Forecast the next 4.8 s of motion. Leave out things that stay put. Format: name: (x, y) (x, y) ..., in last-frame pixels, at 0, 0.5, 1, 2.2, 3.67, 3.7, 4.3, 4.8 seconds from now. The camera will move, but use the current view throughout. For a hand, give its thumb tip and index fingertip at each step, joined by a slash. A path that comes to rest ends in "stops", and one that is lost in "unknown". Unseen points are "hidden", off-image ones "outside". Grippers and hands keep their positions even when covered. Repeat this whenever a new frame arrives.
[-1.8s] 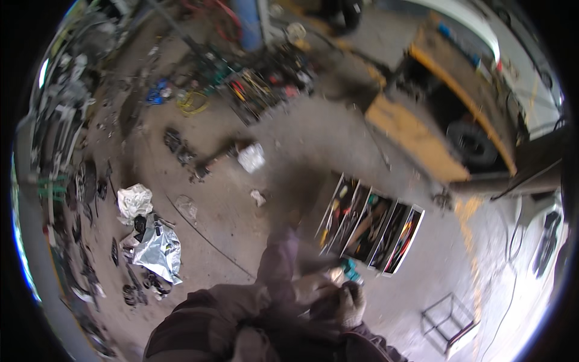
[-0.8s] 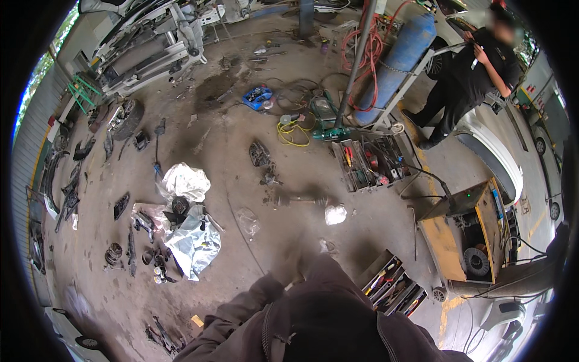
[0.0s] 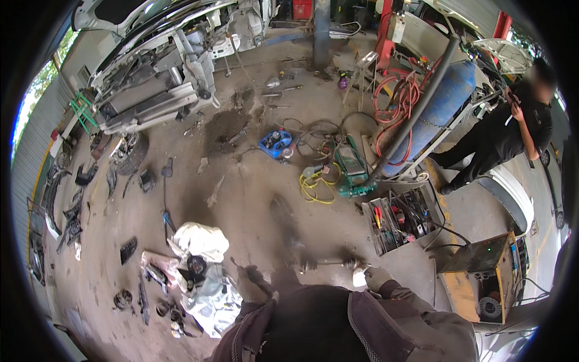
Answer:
bent pry tool with black handle: hidden hidden (283, 104) (283, 104) (283, 104) (283, 104) (275, 105) (296, 79)
left hand: (237, 267)/(253, 267) (189, 185)/(200, 183) (227, 136)/(238, 135) (298, 63)/(293, 67) (287, 84)/(285, 88) (287, 87)/(285, 91) (281, 109)/(280, 111) (274, 105)/(273, 106)
right hand: (366, 275)/(366, 274) (344, 228)/(346, 228) (344, 155)/(345, 156) (348, 61)/(346, 65) (336, 57)/(337, 58) (335, 58)/(336, 59) (342, 67)/(344, 68) (334, 62)/(334, 63)

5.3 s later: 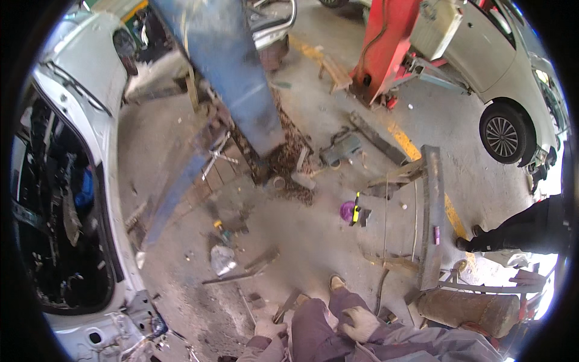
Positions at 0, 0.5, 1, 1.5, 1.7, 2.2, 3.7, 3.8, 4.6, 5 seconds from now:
hammer with wooden handle: (289, 303) (385, 211) (420, 99) (392, 29) (353, 15) (325, 3) (331, 27) (329, 27) (264, 21) (230, 30)
bent pry tool with black handle: (319, 286) (407, 219) (434, 115) (399, 39) (364, 20) (334, 6) (336, 24) (334, 24) (262, 24) (230, 29)
small wooden stool: (335, 74) (335, 74) (335, 74) (335, 74) (335, 74) (335, 74) (239, 35) (232, 35) (178, 52) (164, 66)
left hand: (286, 325)/(278, 321) (369, 247)/(372, 226) (383, 118)/(390, 105) (362, 48)/(362, 45) (338, 31)/(338, 37) (266, 35)/(264, 40) (248, 29)/(242, 32) (241, 29)/(235, 33) (171, 45)/(171, 56) (159, 61)/(160, 68)
right hand: (340, 326)/(343, 312) (364, 220)/(360, 211) (412, 107)/(408, 108) (378, 37)/(379, 44) (335, 25)/(339, 26) (323, 12)/(325, 11) (333, 32)/(336, 32) (331, 31)/(334, 31) (263, 27)/(269, 28) (230, 35)/(236, 34)

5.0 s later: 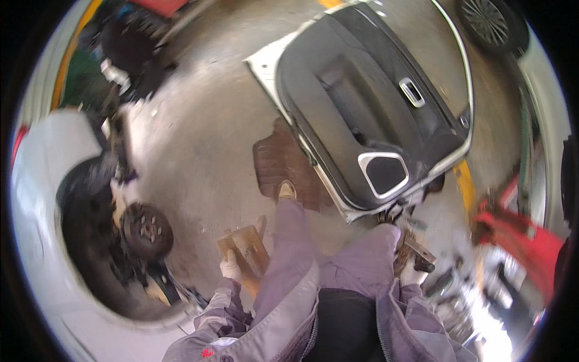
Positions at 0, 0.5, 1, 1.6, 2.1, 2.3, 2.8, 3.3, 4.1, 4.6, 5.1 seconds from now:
hammer with wooden handle: (416, 248) (395, 257) (375, 264) (378, 254) (378, 264) (377, 267) (373, 255) (356, 245) (364, 297) (312, 248) (320, 254)
bent pry tool with black handle: (422, 266) (392, 270) (366, 273) (370, 260) (367, 268) (365, 269) (373, 262) (355, 253) (343, 303) (301, 245) (304, 245)
small wooden stool: (246, 252) (212, 213) (249, 220) (271, 227) (273, 224) (267, 216) hidden hidden hidden hidden hidden
small screwdriver with yellow handle: hidden hidden hidden (356, 244) (355, 247) (355, 250) hidden hidden hidden (325, 278) (325, 278)
left hand: (229, 249)/(234, 250) (209, 213)/(207, 218) (266, 197)/(259, 198) (286, 182)/(280, 181) (281, 176)/(276, 175) (275, 173)/(270, 172) (279, 144)/(282, 143) (289, 213)/(298, 212) (326, 278)/(318, 281) (309, 251)/(304, 255) (298, 250)/(305, 250)
right hand: (412, 254)/(421, 253) (340, 269)/(347, 267) (370, 254)/(372, 250) (374, 241)/(379, 243) (375, 251)/(379, 254) (374, 253)/(379, 257) (364, 257)/(369, 257) (351, 243)/(349, 241) (347, 291)/(361, 296) (310, 249)/(320, 250) (318, 252)/(327, 256)

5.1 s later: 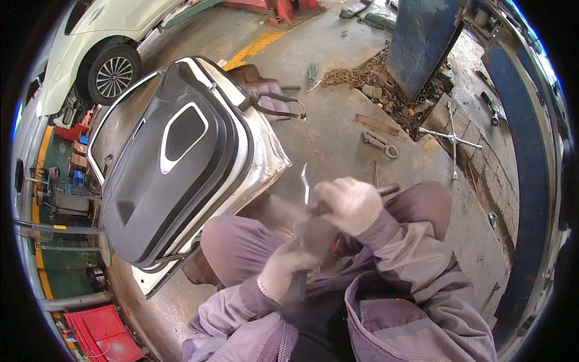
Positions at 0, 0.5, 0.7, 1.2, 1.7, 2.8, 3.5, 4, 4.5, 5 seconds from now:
hammer with wooden handle: (326, 206) (422, 166) (417, 162) (414, 160) (418, 161) (422, 161) (416, 156) (426, 147) (403, 176) (403, 171)
bent pry tool with black handle: (301, 244) (307, 211) (311, 206) (325, 187) (333, 190) (334, 173) (312, 199) (247, 182) (259, 182) (327, 205)
left hand: (312, 256)/(319, 240) (308, 191)/(314, 194) (310, 188)/(318, 190) (318, 170)/(323, 174) (327, 172)/(331, 175) (326, 158)/(332, 162) (313, 184)/(316, 182) (231, 178)/(259, 169) (279, 185)/(266, 164) (352, 213)/(346, 209)
right hand: (324, 211)/(320, 189) (416, 142)/(414, 145) (403, 144)/(405, 147) (394, 149)/(399, 148) (398, 151)/(403, 146) (405, 151)/(407, 147) (397, 163)/(403, 136) (431, 106)/(422, 108) (398, 158)/(390, 158) (401, 157)/(390, 153)

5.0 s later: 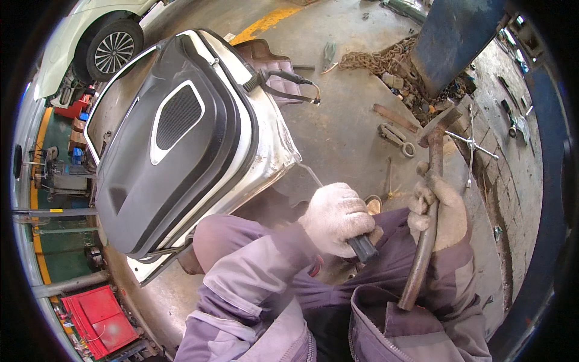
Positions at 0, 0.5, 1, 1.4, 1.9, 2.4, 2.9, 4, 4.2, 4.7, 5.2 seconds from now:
hammer with wooden handle: (433, 190) (429, 186) (428, 185) (429, 185) (429, 186) (431, 185) (429, 183) (471, 286) (431, 196) (408, 226) (446, 316)
bent pry tool with black handle: (344, 222) (342, 221) (343, 220) (346, 216) (343, 217) (341, 205) (345, 192) (337, 179) (330, 179) (321, 204) (325, 207)
left hand: (372, 233)/(366, 230) (362, 223)/(358, 220) (357, 230)/(363, 218) (355, 225)/(363, 210) (359, 227)/(360, 218) (359, 214)/(358, 202) (368, 196)/(364, 184) (357, 178)/(351, 170) (348, 179)/(343, 172) (340, 202)/(334, 197) (354, 208)/(336, 202)
right hand: (434, 173)/(420, 165) (426, 172)/(415, 166) (426, 174)/(414, 167) (429, 174)/(415, 167) (428, 175)/(416, 169) (430, 178)/(417, 166) (430, 179)/(417, 168) (437, 252)/(440, 232) (436, 221)/(438, 202) (419, 238)/(435, 219) (424, 284)/(425, 256)

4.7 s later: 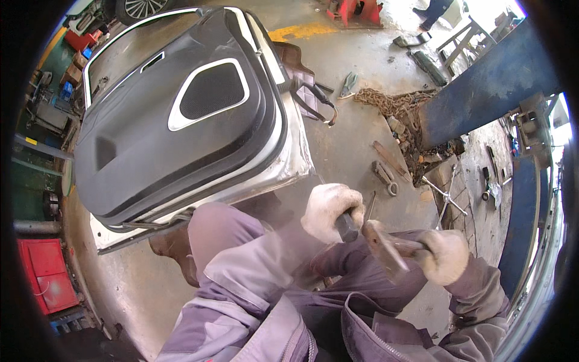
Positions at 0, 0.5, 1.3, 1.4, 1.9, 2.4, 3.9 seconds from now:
hammer with wooden handle: (403, 249) (429, 318) (404, 253) (417, 313) (393, 246) (441, 230) hidden
bent pry tool with black handle: (341, 217) (343, 220) (342, 228) (341, 226) (338, 223) (273, 136) (205, 111)
small screwdriver with yellow handle: (372, 205) (372, 205) (372, 205) (372, 205) (372, 205) (372, 205) (377, 185)
left hand: (356, 219)/(355, 214) (367, 226)/(355, 218) (359, 229)/(354, 221) (359, 229)/(355, 219) (352, 218)/(356, 212) (304, 135)/(304, 134) (228, 107)/(226, 91)
right hand: (411, 259)/(424, 246) (412, 294)/(418, 271) (404, 274)/(415, 260) (403, 290)/(416, 274) (399, 263)/(415, 251) (437, 241)/(428, 249) (378, 199)/(376, 197)

